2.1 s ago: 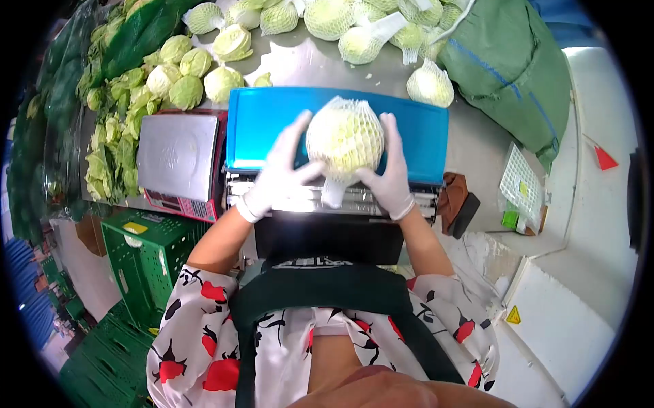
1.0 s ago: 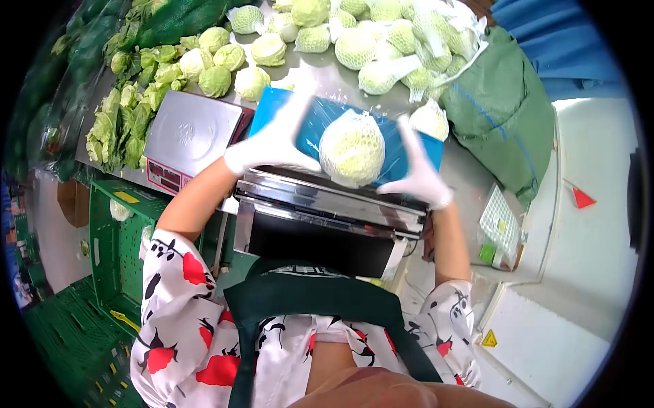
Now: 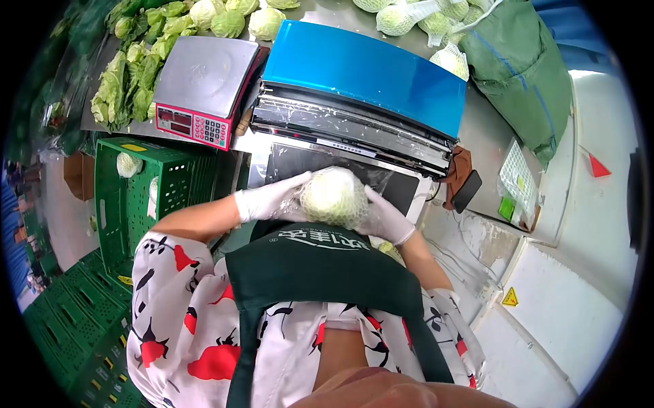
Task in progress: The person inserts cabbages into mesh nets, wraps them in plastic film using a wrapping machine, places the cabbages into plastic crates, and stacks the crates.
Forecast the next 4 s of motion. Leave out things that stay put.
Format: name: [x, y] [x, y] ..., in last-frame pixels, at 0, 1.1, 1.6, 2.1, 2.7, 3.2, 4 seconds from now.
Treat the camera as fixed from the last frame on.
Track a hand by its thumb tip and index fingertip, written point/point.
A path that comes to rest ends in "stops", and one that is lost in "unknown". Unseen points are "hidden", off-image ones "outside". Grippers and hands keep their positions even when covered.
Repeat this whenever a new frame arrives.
cabbage in white mesh net: [333, 197] [326, 230] [229, 182] [144, 233] stops
small cabbage in long-tailed mesh net: [394, 19] [394, 19] [394, 19] [394, 19] [389, 15] [226, 28] [196, 71]
left hand: [311, 173]/[326, 194] [319, 165]/[325, 164] [193, 162]/[229, 153] [116, 195]/[118, 197] [295, 1]/outside [215, 31]/[213, 26] [115, 112]/[110, 113]
right hand: [366, 188]/[344, 192] [313, 193]/[304, 192] [386, 98]/[395, 84] [407, 26]/[418, 30] [395, 3]/[390, 14] outside/[252, 9] outside

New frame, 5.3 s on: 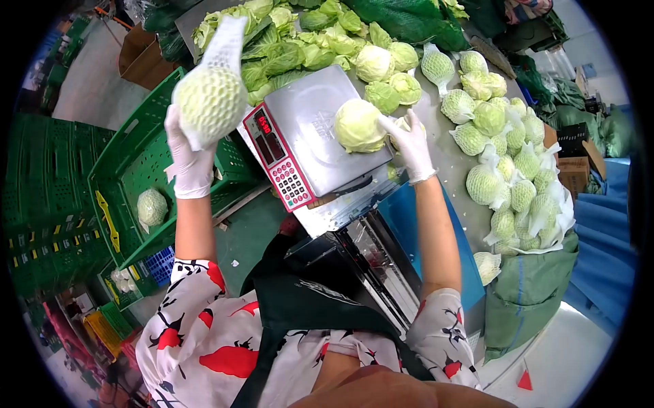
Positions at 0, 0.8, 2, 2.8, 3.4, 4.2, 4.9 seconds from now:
small cabbage in long-tailed mesh net: [209, 100] [320, 130] stops
pale trimmed cabbage: [360, 125] [447, 249] [445, 258] [445, 258] [440, 258] [451, 277] [449, 270]
white foam mesh net: hidden hidden [435, 330] [419, 331] [443, 252] [451, 277] [449, 270]
left hand: [169, 106]/[190, 87] [445, 262]/[472, 222] [449, 307]/[465, 289] [417, 315]/[420, 327] [449, 218]/[449, 226] [463, 253]/[466, 237] [373, 242]/[390, 216]
right hand: [379, 118]/[408, 111] [442, 253]/[460, 230] [462, 296]/[463, 294] [444, 341]/[440, 328] [474, 269]/[456, 266] [448, 293]/[469, 282] [425, 310]/[431, 312]

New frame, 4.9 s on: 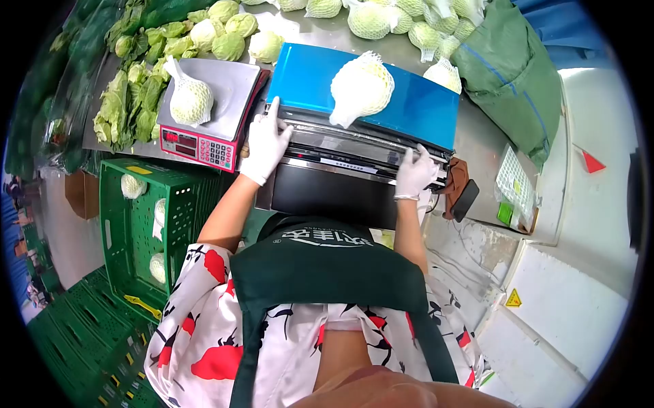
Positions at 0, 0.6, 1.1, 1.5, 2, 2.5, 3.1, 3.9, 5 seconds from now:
pale trimmed cabbage: [362, 88] [362, 88] [374, 123] [342, 209] [333, 215] [328, 241] [259, 202] [141, 252] [141, 252]
cabbage in white mesh net: [442, 78] [442, 78] [442, 78] [442, 78] [442, 78] [442, 78] [442, 77] [466, 70] [378, 97]
white foam mesh net: [362, 88] [362, 88] [374, 121] [342, 208] [334, 213] [329, 236] [260, 192] hidden hidden
left hand: [290, 129]/[277, 99] [328, 66]/[326, 28] [363, 126]/[359, 107] [338, 191]/[341, 208] [286, 203]/[294, 194] [308, 216]/[316, 206] [254, 178]/[268, 165] [208, 73]/[207, 65] [275, 130]/[269, 110]
right hand: [409, 149]/[419, 147] [438, 118]/[454, 76] [390, 126]/[381, 112] [362, 191]/[342, 196] [395, 222]/[384, 228] [320, 228]/[306, 220] [445, 78]/[465, 80] [479, 63]/[467, 52] [408, 152]/[409, 146]

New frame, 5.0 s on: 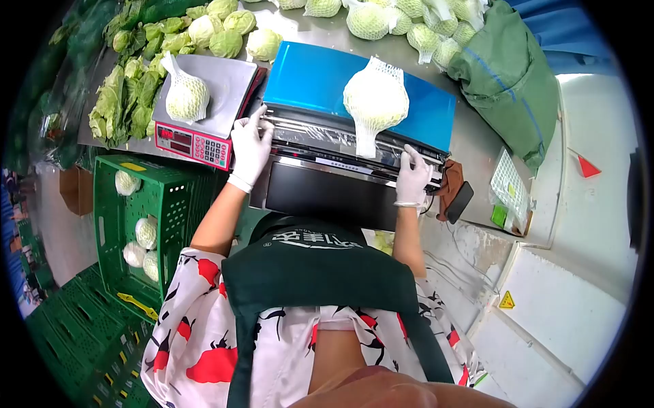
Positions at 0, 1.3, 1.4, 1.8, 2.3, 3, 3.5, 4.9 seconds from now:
cabbage in white mesh net: [375, 98] [371, 123] [364, 166] [338, 208] [334, 212] [340, 233] [176, 199] hidden
left hand: [271, 129]/[265, 108] [362, 114]/[364, 100] [351, 157]/[355, 150] [319, 192]/[328, 201] [281, 193]/[288, 179] [321, 174]/[318, 152] [148, 193]/[168, 175] [366, 14]/[363, 11]
right hand: [404, 154]/[405, 147] [397, 122]/[386, 106] [392, 165]/[380, 151] [360, 190]/[337, 197] [394, 218]/[384, 220] [327, 218]/[315, 217] [369, 58]/[386, 54] [396, 11]/[387, 16]

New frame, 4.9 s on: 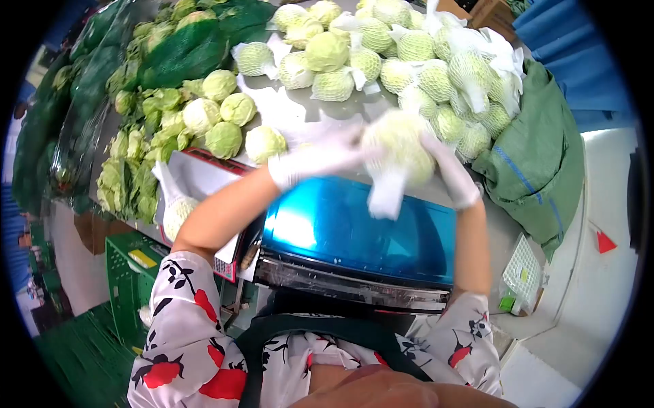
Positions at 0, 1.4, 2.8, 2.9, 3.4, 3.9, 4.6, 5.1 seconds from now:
cabbage in white mesh net: [399, 149] [394, 362] [333, 333] [331, 338] [345, 345] [309, 331] [152, 289] [152, 289]
cabbage in white mesh net: [470, 74] [470, 74] [470, 74] [470, 74] [470, 74] [470, 74] [472, 72] [473, 96]
left hand: [379, 153]/[377, 129] [318, 390]/[291, 289] [286, 351]/[294, 339] [277, 347]/[284, 337] [309, 347]/[315, 342] [270, 334]/[292, 334] [155, 237]/[129, 226] [162, 207]/[178, 201]
right hand: [421, 139]/[408, 131] [460, 369]/[488, 327] [376, 357]/[371, 357] [383, 354]/[375, 359] [332, 345]/[328, 343] [334, 334]/[338, 320] [461, 79]/[504, 68] [497, 94]/[478, 82]

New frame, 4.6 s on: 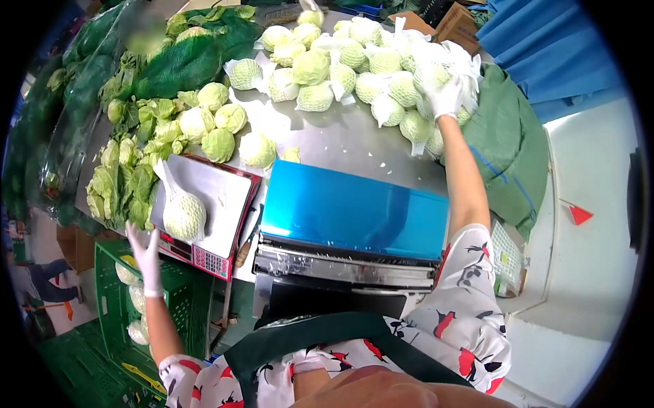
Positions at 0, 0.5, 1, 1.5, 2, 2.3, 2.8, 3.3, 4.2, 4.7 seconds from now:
small cabbage in long-tailed mesh net: [184, 215] [181, 214] [344, 231] [357, 221] [357, 221] [357, 221] [357, 221] [359, 224] [352, 238] [352, 238]
cabbage in white mesh net: [433, 79] [434, 97] [392, 233] [419, 219] [209, 220] [202, 217] [214, 222] [416, 236] [397, 240] [397, 240]
left hand: [154, 231]/[128, 220] [162, 203]/[176, 199] [351, 230]/[338, 203] [320, 237]/[294, 204] [194, 221]/[190, 208] [182, 238]/[173, 230] [200, 225]/[195, 207] [368, 243]/[351, 200] [294, 259]/[282, 235] [285, 342]/[292, 340]
right hand: [423, 84]/[459, 71] [453, 92]/[438, 85] [391, 239]/[408, 230] [450, 223]/[426, 199] [199, 223]/[200, 192] [207, 193]/[232, 168] [202, 221]/[201, 201] [425, 236]/[430, 220] [400, 266]/[416, 262] [425, 341]/[421, 341]

